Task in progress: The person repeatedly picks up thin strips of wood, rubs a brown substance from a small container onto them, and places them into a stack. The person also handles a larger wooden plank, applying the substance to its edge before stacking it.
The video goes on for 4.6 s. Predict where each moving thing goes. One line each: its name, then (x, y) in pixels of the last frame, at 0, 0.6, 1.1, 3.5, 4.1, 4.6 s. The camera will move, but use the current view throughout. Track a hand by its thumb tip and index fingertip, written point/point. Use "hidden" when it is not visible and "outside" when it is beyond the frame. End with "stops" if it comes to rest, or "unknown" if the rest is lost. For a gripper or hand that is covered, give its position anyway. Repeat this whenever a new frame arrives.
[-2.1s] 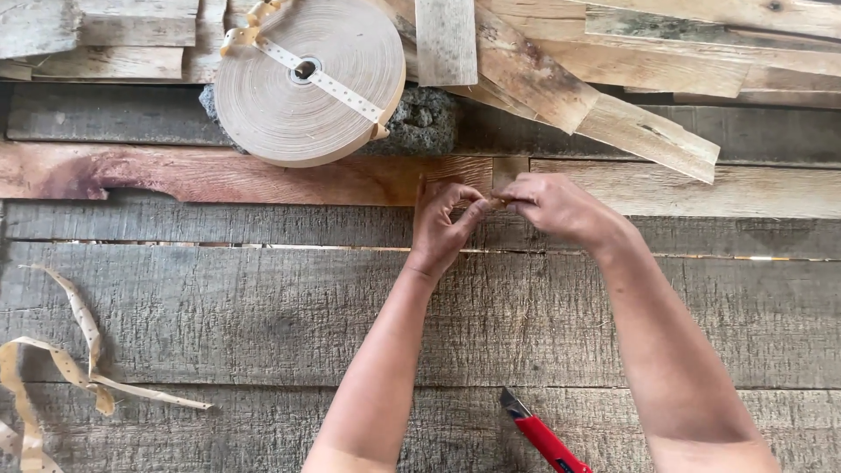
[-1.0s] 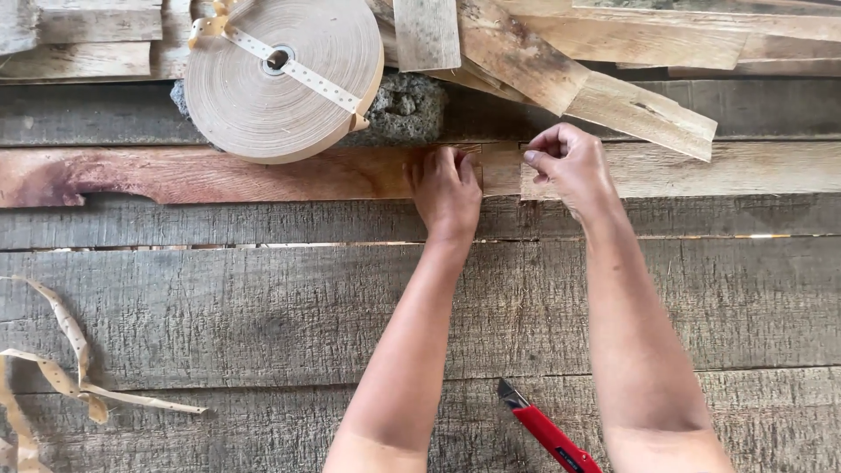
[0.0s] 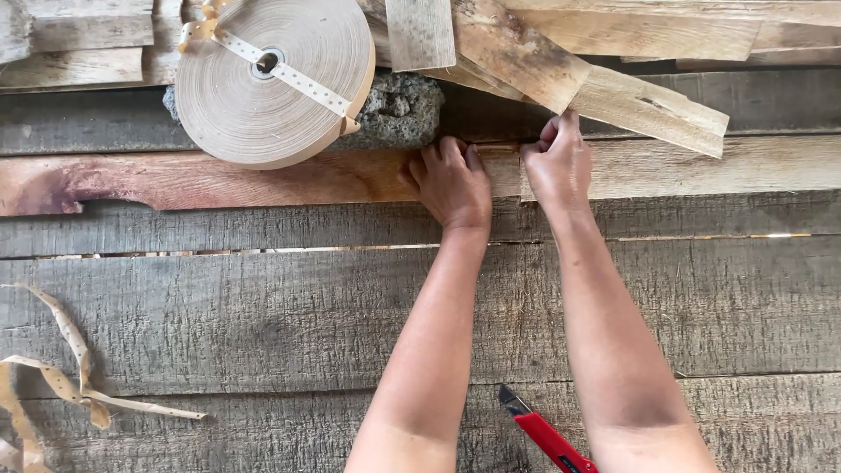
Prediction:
long strip of perforated paper tape: (5, 381) (5, 381) (5, 381) (5, 381) (5, 381) outside
left hand: (474, 150)/(456, 154) (474, 178)/(480, 151) (468, 177)/(461, 153) unknown
right hand: (531, 152)/(545, 139) (516, 168)/(516, 151) (527, 170)/(531, 152) outside outside outside

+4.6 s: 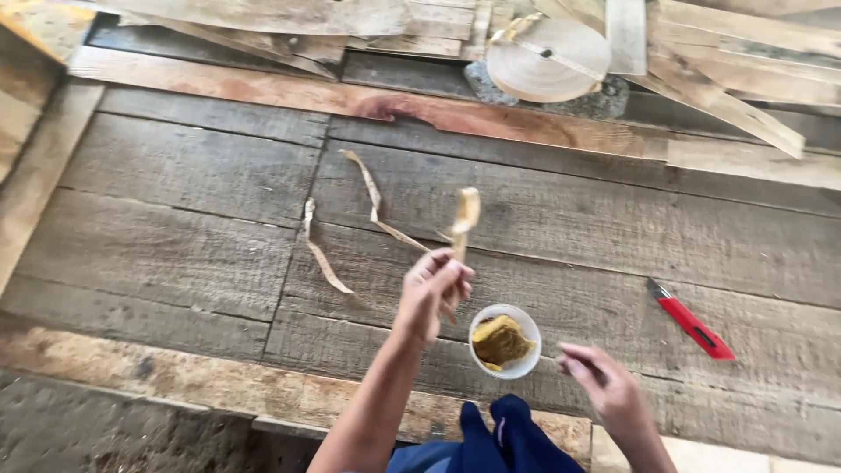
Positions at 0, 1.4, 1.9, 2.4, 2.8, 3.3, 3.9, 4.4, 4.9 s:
long strip of perforated paper tape: (461, 236) (591, 312) (601, 319) (544, 318) (516, 301) (482, 353) (454, 391) (553, 387) (658, 287)
left hand: (457, 267)/(457, 258) (509, 346)/(519, 338) (506, 357)/(506, 344) (479, 352)/(480, 349) (476, 355)/(474, 345) (460, 374)/(456, 373) (422, 429)/(418, 429) (525, 390)/(533, 382) (674, 310)/(668, 287)
right hand: (570, 365)/(559, 347) (540, 353)/(542, 349) (547, 344)/(537, 341) (582, 307)/(569, 259) (489, 385)/(484, 342) (513, 372)/(489, 342) (498, 385)/(488, 339) (595, 386)/(580, 393) (666, 303)/(664, 300)

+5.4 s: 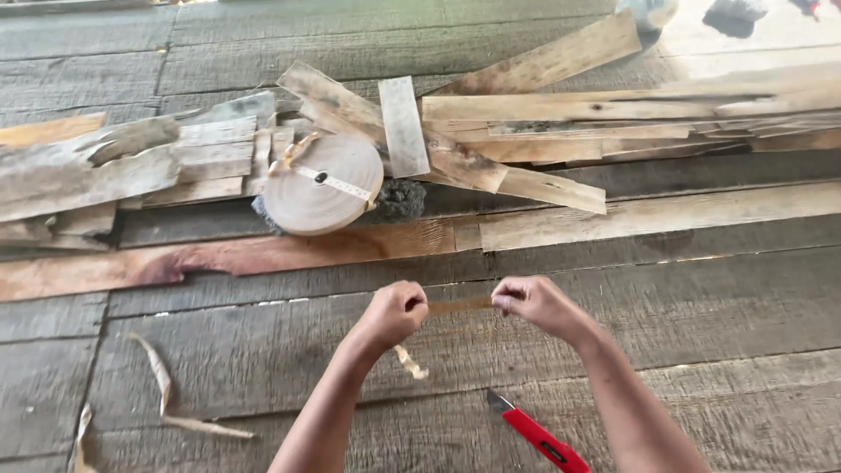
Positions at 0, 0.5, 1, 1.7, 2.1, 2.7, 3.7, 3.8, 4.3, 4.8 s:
long strip of perforated paper tape: (436, 307) (438, 248) (440, 250) (440, 251) (439, 250) (437, 248) (391, 291) (394, 290) (389, 317) (392, 275)
left hand: (423, 310)/(423, 314) (429, 248)/(420, 255) (428, 252)/(419, 255) (430, 251)/(421, 254) (430, 250)/(422, 253) (431, 249)/(425, 252) (445, 270)/(443, 265) (452, 274)/(449, 270) stops
right hand: (497, 309)/(496, 317) (484, 245)/(488, 246) (485, 246)/(489, 246) (490, 248)/(503, 243) (488, 249)/(483, 237) (447, 261)/(452, 237) (447, 266)/(445, 239) (447, 269)/(444, 238) (467, 254)/(468, 233) (487, 244)/(490, 232)

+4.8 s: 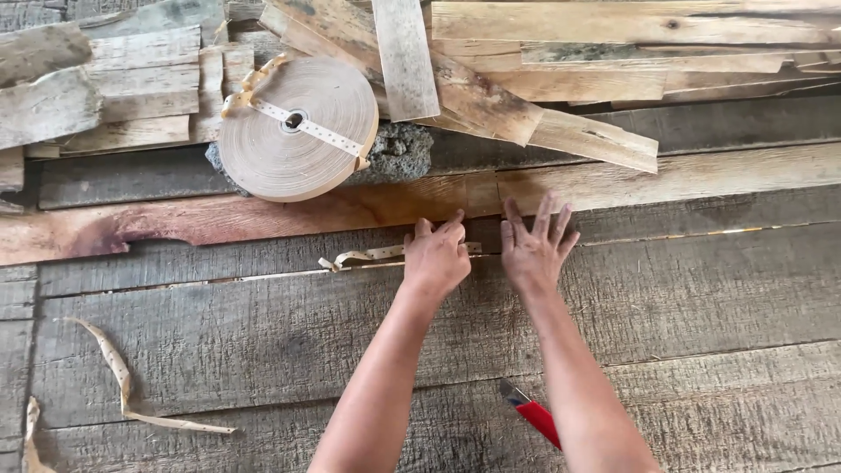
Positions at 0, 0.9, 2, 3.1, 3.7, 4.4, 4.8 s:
long strip of perforated paper tape: (386, 252) outside outside outside outside outside outside
left hand: (461, 252)/(458, 250) outside outside outside outside outside outside
right hand: (505, 218)/(508, 201) outside outside outside outside outside outside

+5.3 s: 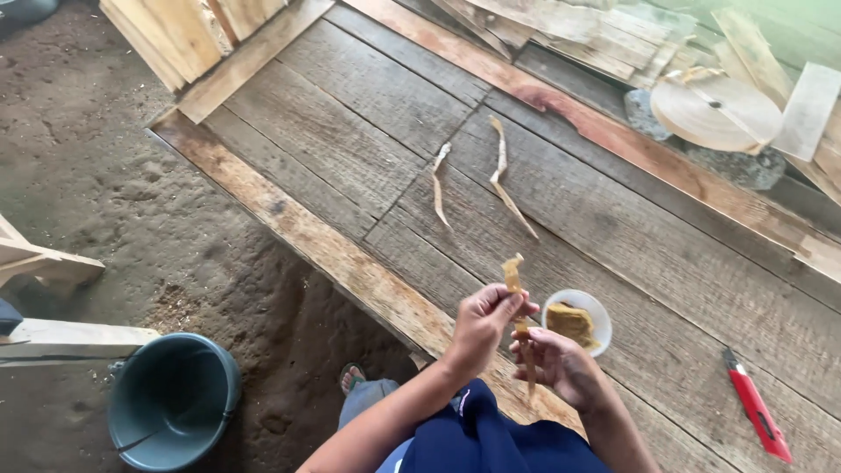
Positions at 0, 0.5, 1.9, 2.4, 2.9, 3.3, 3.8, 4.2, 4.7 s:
long strip of perforated paper tape: (520, 322) (347, 250) (327, 137) (358, 156) (349, 154) (292, 113) (261, 112) (274, 122) (297, 131)
plastic cup with yellow-brown sponge: (576, 323) (576, 323) (576, 323) (576, 323) (576, 323) (479, 252) (351, 156) stops
left hand: (519, 299)/(526, 298) (344, 265)/(351, 263) (314, 147)/(312, 154) (348, 155)/(337, 159) (339, 153)/(339, 157) (285, 116)/(293, 119) (255, 122)/(267, 113) (267, 132)/(278, 121) (288, 138)/(301, 131)
right hand: (534, 332)/(514, 335) (495, 265)/(503, 253) (323, 141)/(334, 124) (366, 157)/(365, 163) (526, 222)/(521, 231) (485, 246)/(503, 254) (382, 146)/(380, 150) (384, 163)/(401, 153) (422, 202)/(420, 198)

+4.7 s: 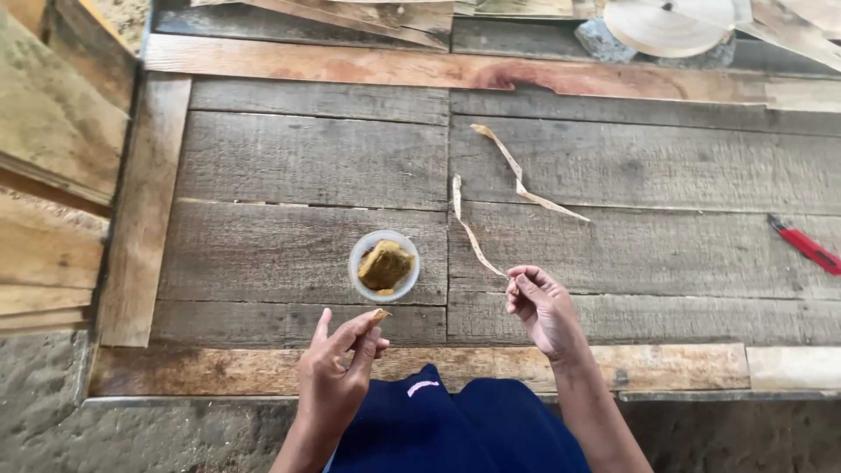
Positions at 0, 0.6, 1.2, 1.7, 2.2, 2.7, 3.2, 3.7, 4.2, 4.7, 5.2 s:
long strip of perforated paper tape: (378, 317) (401, 317) (423, 314) (444, 309) (484, 322) (432, 312) (330, 342) (195, 362) (162, 362) (156, 373) (156, 373)
left hand: (377, 333)/(382, 313) (398, 332)/(402, 314) (418, 328)/(424, 312) (439, 319)/(446, 302) (475, 320)/(487, 312) (426, 334)/(436, 313) (274, 350)/(295, 313) (135, 377)/(108, 348) (106, 388)/(84, 354) (122, 381)/(129, 342) (116, 380)/(138, 339)
right hand: (519, 278)/(511, 274) (581, 306)/(577, 303) (613, 346)/(615, 335) (676, 401)/(677, 400) (613, 341)/(612, 327) (433, 327)/(425, 320) (317, 337)/(314, 343) (177, 356)/(182, 368) (141, 350)/(152, 357) stops

